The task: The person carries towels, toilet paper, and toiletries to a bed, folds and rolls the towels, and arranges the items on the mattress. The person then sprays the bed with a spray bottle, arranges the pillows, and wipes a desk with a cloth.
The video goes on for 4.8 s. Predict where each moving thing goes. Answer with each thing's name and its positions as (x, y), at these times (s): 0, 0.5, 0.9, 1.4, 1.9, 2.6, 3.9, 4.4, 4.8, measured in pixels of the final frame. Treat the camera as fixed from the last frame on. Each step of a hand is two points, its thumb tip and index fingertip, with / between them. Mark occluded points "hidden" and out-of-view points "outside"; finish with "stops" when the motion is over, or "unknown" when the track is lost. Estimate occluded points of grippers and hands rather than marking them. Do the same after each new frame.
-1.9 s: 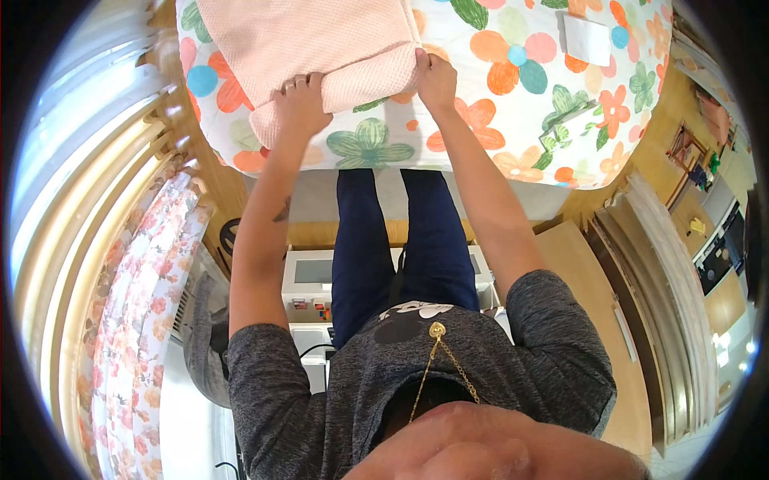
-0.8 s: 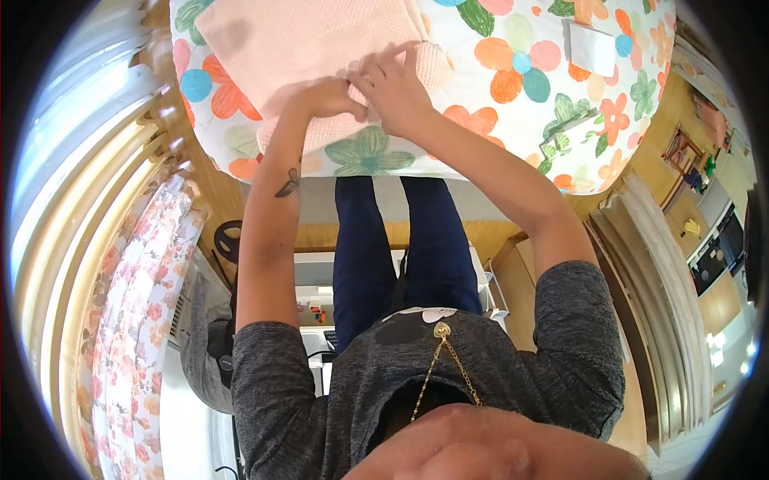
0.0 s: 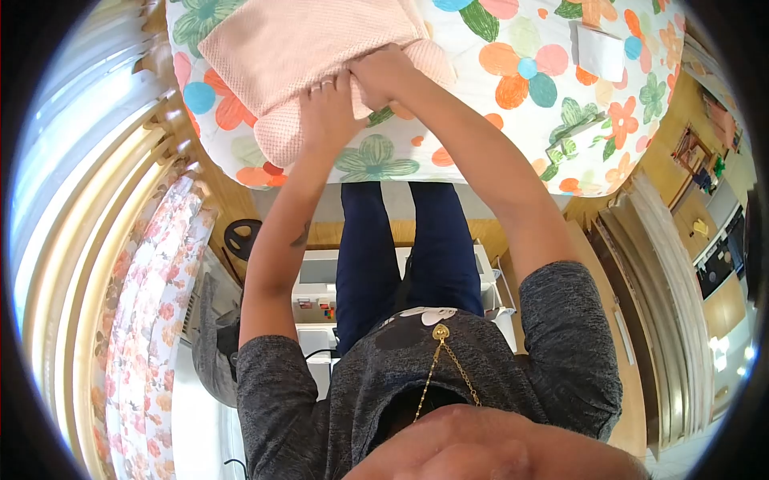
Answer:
pink waffle towel: (336, 72) (341, 82) (343, 81) (327, 69) (313, 64) (293, 42) (630, 9) (649, 40) (649, 40)
white toilet paper roll: (600, 53) (600, 53) (600, 53) (600, 53) (600, 53) (600, 53) (600, 53) (600, 53) (614, 65)
left hand: (372, 116)/(342, 61) (378, 131)/(355, 90) (371, 127)/(353, 90) (349, 103)/(321, 60) (346, 73)/(308, 38) (305, 69)/(292, 69) outside outside (632, 74)/(632, 46)
right hand: (371, 106)/(363, 76) (392, 127)/(384, 108) (366, 96)/(356, 77) (355, 77)/(335, 56) (344, 60)/(326, 37) (338, 32)/(300, 6) outside (628, 1)/outside (606, 137)/(597, 144)

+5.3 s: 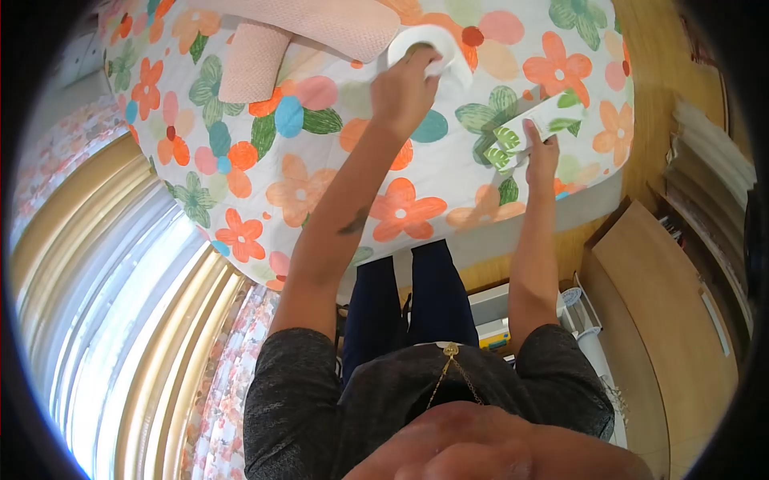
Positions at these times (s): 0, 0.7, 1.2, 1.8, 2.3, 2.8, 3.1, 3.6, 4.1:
white toilet paper roll: (427, 56) (285, 88) (264, 98) (264, 98) (264, 98) (282, 86) (285, 84) stops
leaf-print toiletry packet: (535, 128) (291, 49) (205, 57) hidden hidden (206, 67) (242, 53) (238, 51) hidden
leaf-print toiletry packet: hidden hidden hidden hidden hidden hidden hidden (262, 56) (279, 59)
left hand: (437, 75)/(435, 53) (299, 111)/(292, 98) (224, 57)/(200, 36) (201, 65)/(182, 48) (211, 58)/(193, 40) (222, 66)/(204, 47) (246, 48)/(232, 34) (223, 28)/(235, 19) (224, 58)/(221, 32)
right hand: (528, 122)/(534, 117) (306, 26)/outside (231, 18)/outside (248, 63)/(232, 30) (242, 46)/(233, 21) (297, 93)/(293, 74) (302, 90)/(297, 72) (280, 43)/(276, 15) (278, 37)/(257, 28)

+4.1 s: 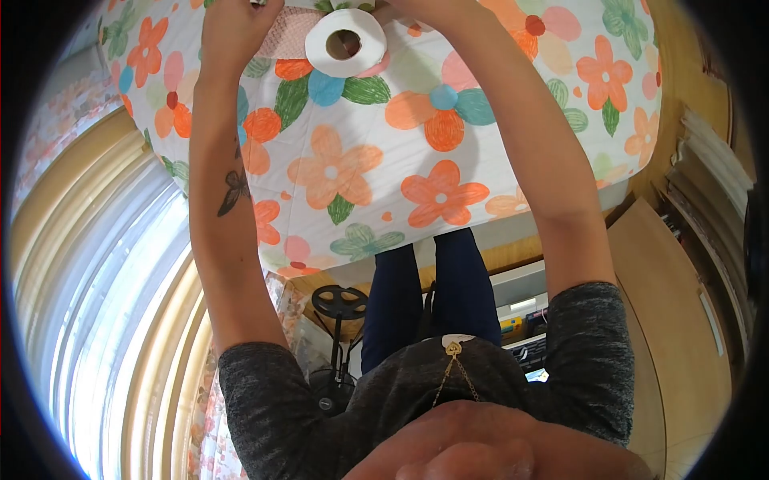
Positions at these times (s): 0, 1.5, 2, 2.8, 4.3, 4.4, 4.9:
leaf-print toiletry packet: (348, 5) outside stops
left hand: outside (257, 84)/(225, 73) (317, 241)/(296, 240) (368, 67)/(358, 29) (289, 267)/(273, 267) (288, 268)/(278, 270) (337, 236)/(343, 260)
right hand: outside (491, 24)/(502, 6) (563, 166)/(581, 156) (530, 225)/(544, 212) (544, 211)/(559, 210) (577, 217)/(589, 221) outside

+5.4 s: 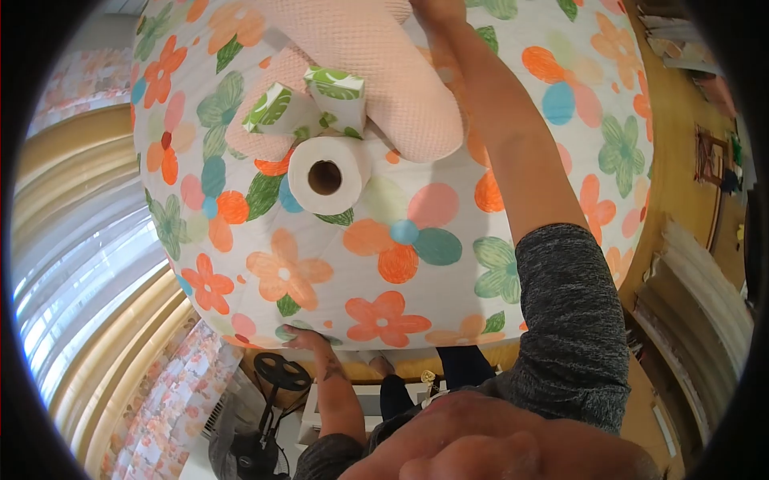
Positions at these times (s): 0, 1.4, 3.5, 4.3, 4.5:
left hand: (283, 323)/(284, 345) (473, 383)/(462, 377) unknown
right hand: outside (617, 407)/(611, 409) unknown

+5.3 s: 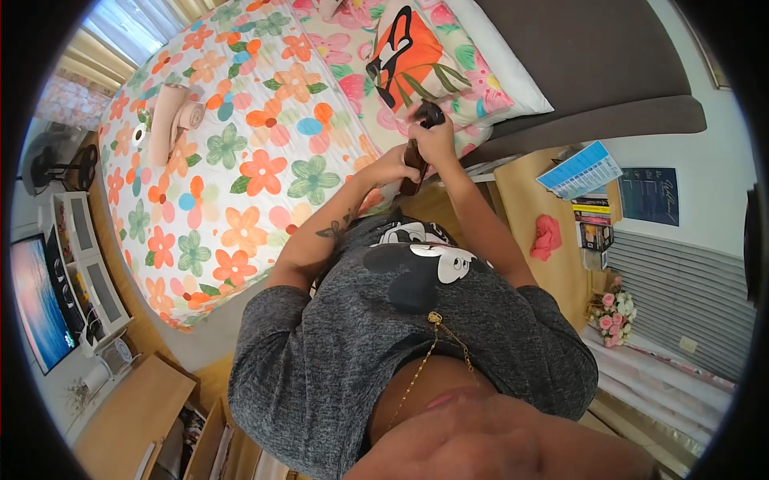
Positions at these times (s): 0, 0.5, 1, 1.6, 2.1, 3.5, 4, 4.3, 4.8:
brown spray bottle: (417, 154) (432, 144) (458, 136) (313, 156) (175, 299) (144, 469) (147, 478) (144, 479) (140, 479)
wooden wardrobe door: (132, 426) (132, 426) (132, 426) (132, 426) (132, 426) (128, 462) (122, 467) stops
wooden wardrobe door: (207, 446) (207, 446) (207, 446) (207, 446) (207, 446) outside outside outside outside
left hand: (418, 178)/(429, 158) (433, 169)/(436, 146) (416, 172)/(403, 145) (297, 336)/(300, 337) (284, 417)/(283, 414) outside outside outside (157, 477)/outside
right hand: (412, 126)/(411, 117) (432, 123)/(436, 120) (467, 103)/(476, 101) (303, 124)/(301, 123) (147, 280)/(152, 280) (141, 465)/(136, 463) (145, 476)/(141, 473) stops

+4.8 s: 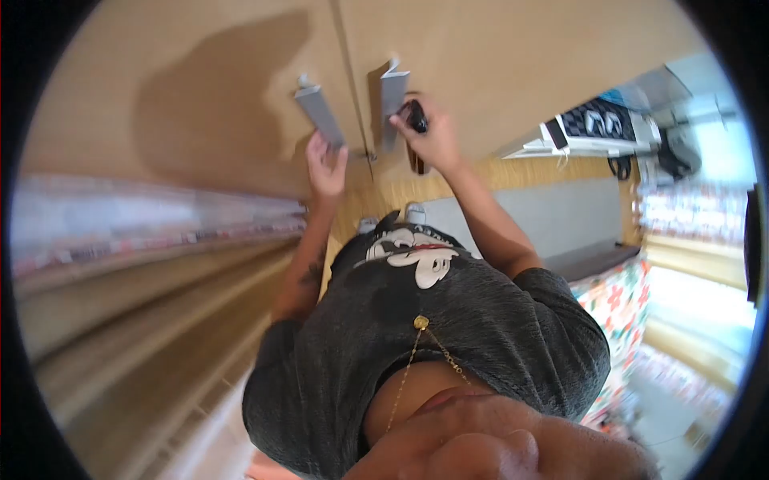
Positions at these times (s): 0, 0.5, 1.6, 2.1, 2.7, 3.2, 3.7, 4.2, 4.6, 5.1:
brown spray bottle: (416, 138) (498, 249) (649, 332) (673, 317) (717, 287) (723, 281) (716, 283) (692, 313) (672, 320) (661, 304)
floral curtain: (694, 210) (694, 210) (694, 210) (694, 210) (694, 210) (730, 213) (726, 209) (724, 216) stops
left hand: (345, 150)/(323, 135) (387, 212)/(387, 210) (581, 170)/(576, 171) (647, 191)/(644, 192) (709, 189)/(709, 182) (724, 204)/(721, 201) (701, 201)/(701, 197) (676, 221)/(673, 219) (673, 241)/(671, 240) (671, 249)/(668, 248)
right hand: (400, 116)/(408, 103) (524, 233)/(529, 228) (659, 343)/(655, 346) (679, 327)/(678, 327) (721, 292)/(721, 292) (726, 287)/(727, 288) (718, 286)/(719, 288) (695, 321)/(694, 323) (674, 333)/(672, 335) (662, 319)/(659, 317)

